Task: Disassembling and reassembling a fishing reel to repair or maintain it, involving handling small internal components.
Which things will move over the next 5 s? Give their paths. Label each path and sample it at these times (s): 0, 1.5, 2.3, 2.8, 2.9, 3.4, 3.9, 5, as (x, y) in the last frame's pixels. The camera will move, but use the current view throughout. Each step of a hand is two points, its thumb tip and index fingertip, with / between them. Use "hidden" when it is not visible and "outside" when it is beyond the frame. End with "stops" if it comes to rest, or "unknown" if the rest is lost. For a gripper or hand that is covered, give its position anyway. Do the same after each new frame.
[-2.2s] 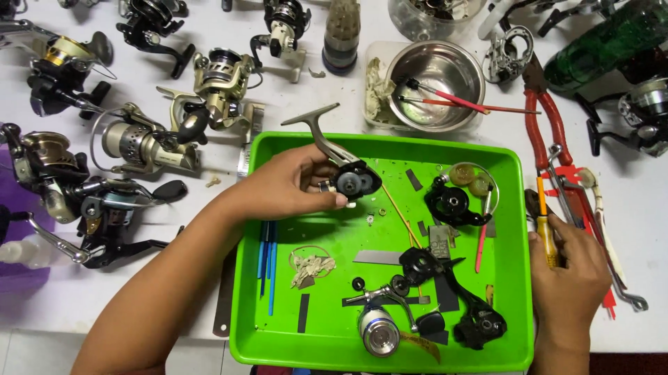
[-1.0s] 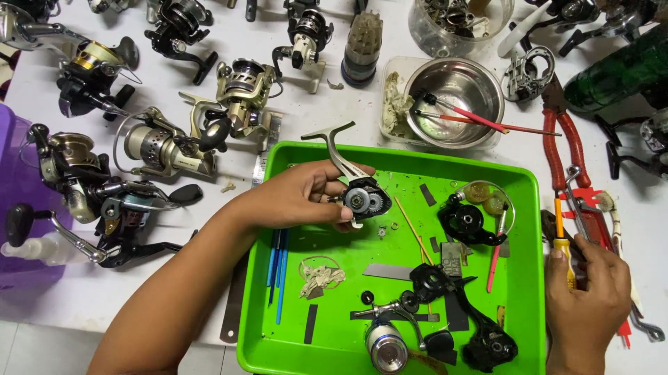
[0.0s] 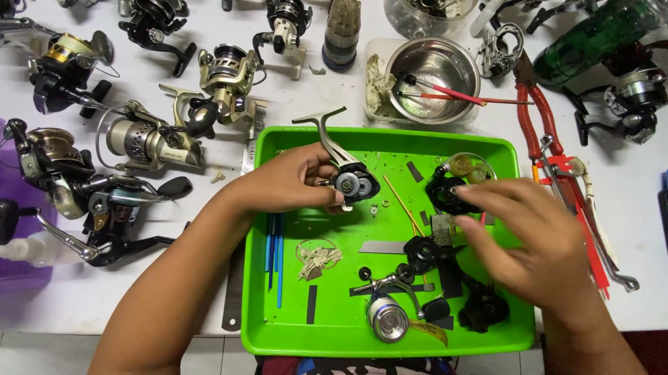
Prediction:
grey fishing reel body: (352, 181) (382, 187) (382, 193) stops
left hand: (342, 201)/(348, 176) (345, 184)/(352, 159) (347, 191)/(342, 189) stops
right hand: (460, 219)/(464, 194) (384, 208)/(375, 170) (386, 217)/(374, 177) (385, 215)/(374, 175) stops

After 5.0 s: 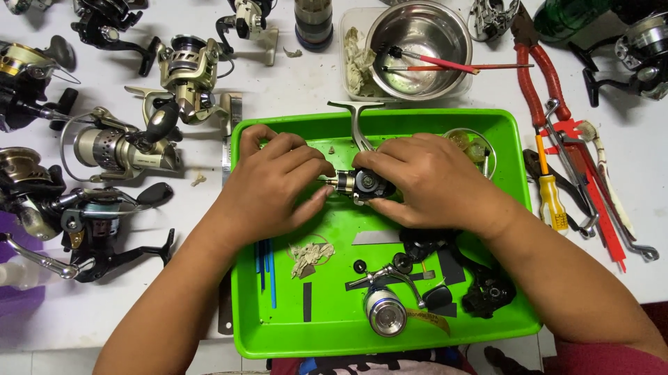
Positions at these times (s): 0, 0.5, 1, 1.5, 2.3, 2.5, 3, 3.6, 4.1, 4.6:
grey fishing reel body: (367, 180) (368, 182) (366, 181) (383, 133) (309, 130) (305, 128) (289, 119) (291, 124) (298, 126) (310, 135)
dark reel side cover: (420, 243) (420, 243) (420, 243) (420, 243) (420, 243) (420, 243) (420, 243) (421, 246) (408, 178) (441, 103)
left hand: (328, 182)/(324, 176) (329, 181)/(325, 178) (328, 181)/(323, 176) (277, 144)/(277, 73) (286, 143)/(305, 92) (280, 138)/(300, 90) (263, 132)/(275, 86) (262, 131)/(278, 92) (270, 135)/(294, 96) (280, 147)/(306, 107)
right hand: (371, 201)/(357, 160) (368, 205)/(355, 163) (369, 203)/(356, 161) (368, 161)/(370, 112) (355, 158)/(363, 96) (445, 139)/(455, 141) (483, 221)/(478, 194) (430, 262)/(409, 227) (422, 209)/(413, 148) (461, 133)/(451, 70)

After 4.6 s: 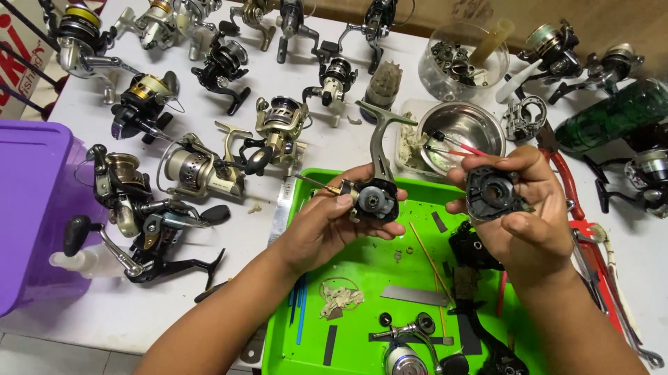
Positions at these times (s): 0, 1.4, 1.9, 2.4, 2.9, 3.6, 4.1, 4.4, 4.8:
grey fishing reel body: (376, 196) (375, 193) (384, 200) (394, 211) (394, 213) (388, 213) (387, 217) (386, 213) (385, 228)
dark reel side cover: (494, 195) (443, 189) (429, 205) (408, 213) (405, 217) (400, 217) (398, 221) stops
left hand: (351, 201)/(375, 172) (354, 189)/(373, 175) (367, 203)/(381, 177) (386, 225)/(395, 185) (384, 227)/(397, 188) (393, 233)/(398, 192) (395, 237)/(394, 175) (395, 240)/(387, 187) (396, 250)/(397, 208)
right hand: (510, 221)/(503, 172) (436, 216)/(461, 168) (427, 226)/(434, 176) (402, 233)/(412, 191) (396, 236)/(406, 197) (391, 236)/(398, 197) (406, 222)/(400, 204) (407, 222)/(406, 200) (406, 238)/(401, 217)

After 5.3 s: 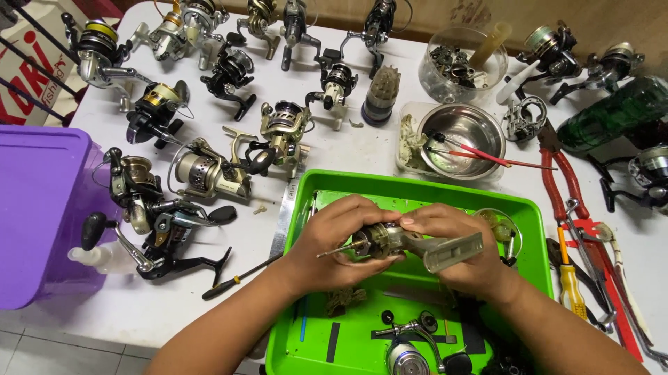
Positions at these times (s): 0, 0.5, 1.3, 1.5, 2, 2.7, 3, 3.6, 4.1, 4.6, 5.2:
grey fishing reel body: (388, 239) (386, 215) (385, 194) (359, 179) (355, 181) (361, 184) (360, 184) (363, 188) (382, 204) (403, 190) (395, 194)
dark reel side cover: (394, 217) (395, 219) (392, 199) (365, 183) (361, 185) (367, 188) (367, 188) (369, 192) (391, 210) (412, 197) (405, 199)
tiny metal screw: hidden hidden hidden hidden hidden hidden hidden hidden (421, 210) (433, 191) (420, 196)
left hand: (397, 254)/(401, 214) (395, 235)/(385, 199) (388, 212)/(387, 198) (363, 192)/(366, 189) (356, 193)/(348, 196) (364, 196)/(359, 195) (364, 195)/(360, 196) (369, 197)/(361, 195) (390, 215)/(379, 210) (410, 196)/(400, 197) (402, 205)/(393, 199)
right hand: (416, 257)/(410, 225) (395, 231)/(390, 205) (394, 218)/(392, 183) (407, 210)/(406, 187) (408, 253)/(406, 243) (401, 239)/(416, 240) (394, 237)/(406, 240) (391, 231)/(399, 234) (424, 209)/(423, 208) (440, 191)/(436, 189) (425, 197)/(422, 196)

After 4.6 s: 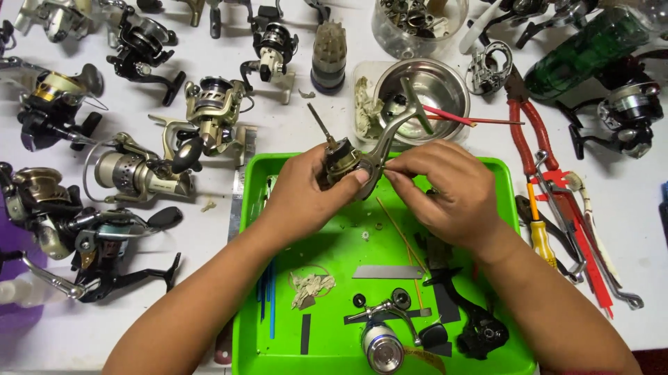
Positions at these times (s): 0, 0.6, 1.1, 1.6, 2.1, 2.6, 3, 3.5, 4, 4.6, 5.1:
grey fishing reel body: (355, 168) (347, 174) (345, 176) (342, 172) (330, 156) (319, 145) (309, 137) (303, 147) (306, 155) stops
dark reel side cover: (365, 175) (357, 179) (355, 181) (353, 178) (338, 162) (328, 151) (318, 142) (313, 149) (316, 159) (318, 162) (318, 165)
yellow-handled screwdriver: (538, 226) (538, 226) (538, 226) (538, 226) (538, 226) (539, 226) (579, 221) (426, 208) (400, 205) stops
tiny metal screw: (383, 168) (370, 176) (365, 179) (366, 176) hidden hidden hidden hidden hidden hidden hidden
left hand: (362, 175)/(353, 176) (354, 186)/(346, 179) (350, 188)/(346, 181) (348, 184)/(341, 177) (331, 164)/(328, 164) (316, 146)/(310, 149) (310, 139)/(309, 137) (329, 156)/(309, 136) (334, 163)/(316, 143) stops
right hand: (391, 167)/(386, 165) (376, 175)/(372, 175) (372, 176)/(369, 178) (372, 180)/(369, 173) (570, 178)/(547, 171) (528, 243)/(551, 224) (571, 233)/(581, 211) (431, 225)/(426, 200) (408, 217)/(397, 195) stops

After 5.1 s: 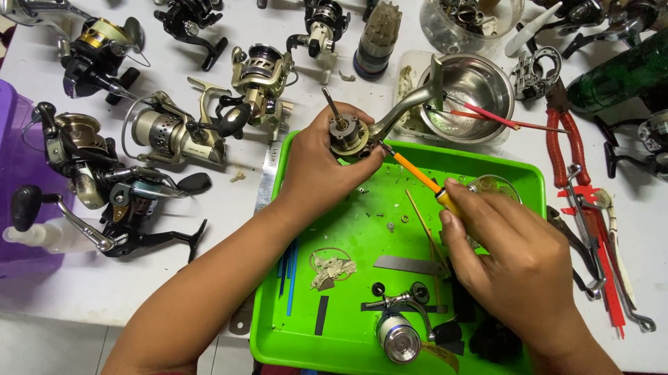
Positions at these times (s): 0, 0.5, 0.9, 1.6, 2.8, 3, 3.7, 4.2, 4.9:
grey fishing reel body: (355, 139) (363, 138) (365, 142) (366, 150) stops
yellow-handled screwdriver: (448, 199) (453, 188) (449, 189) (454, 189) (446, 203) (447, 194) (458, 185) (450, 187) (444, 190)
left hand: (382, 151)/(367, 130) (388, 153)/(374, 118) (388, 154)/(381, 114) (391, 161)/(388, 121) (390, 167)/(395, 123) (387, 163)/(390, 120) (396, 160)/(390, 111) (394, 160)/(393, 117) (395, 156)/(395, 118)
right hand: (452, 210)/(448, 185) (453, 200)/(463, 183) (443, 201)/(465, 189) (447, 198)/(458, 190) (449, 207)/(436, 196) (437, 207)/(447, 185) (451, 192)/(461, 170) (448, 201)/(458, 183) (448, 199)/(441, 185)

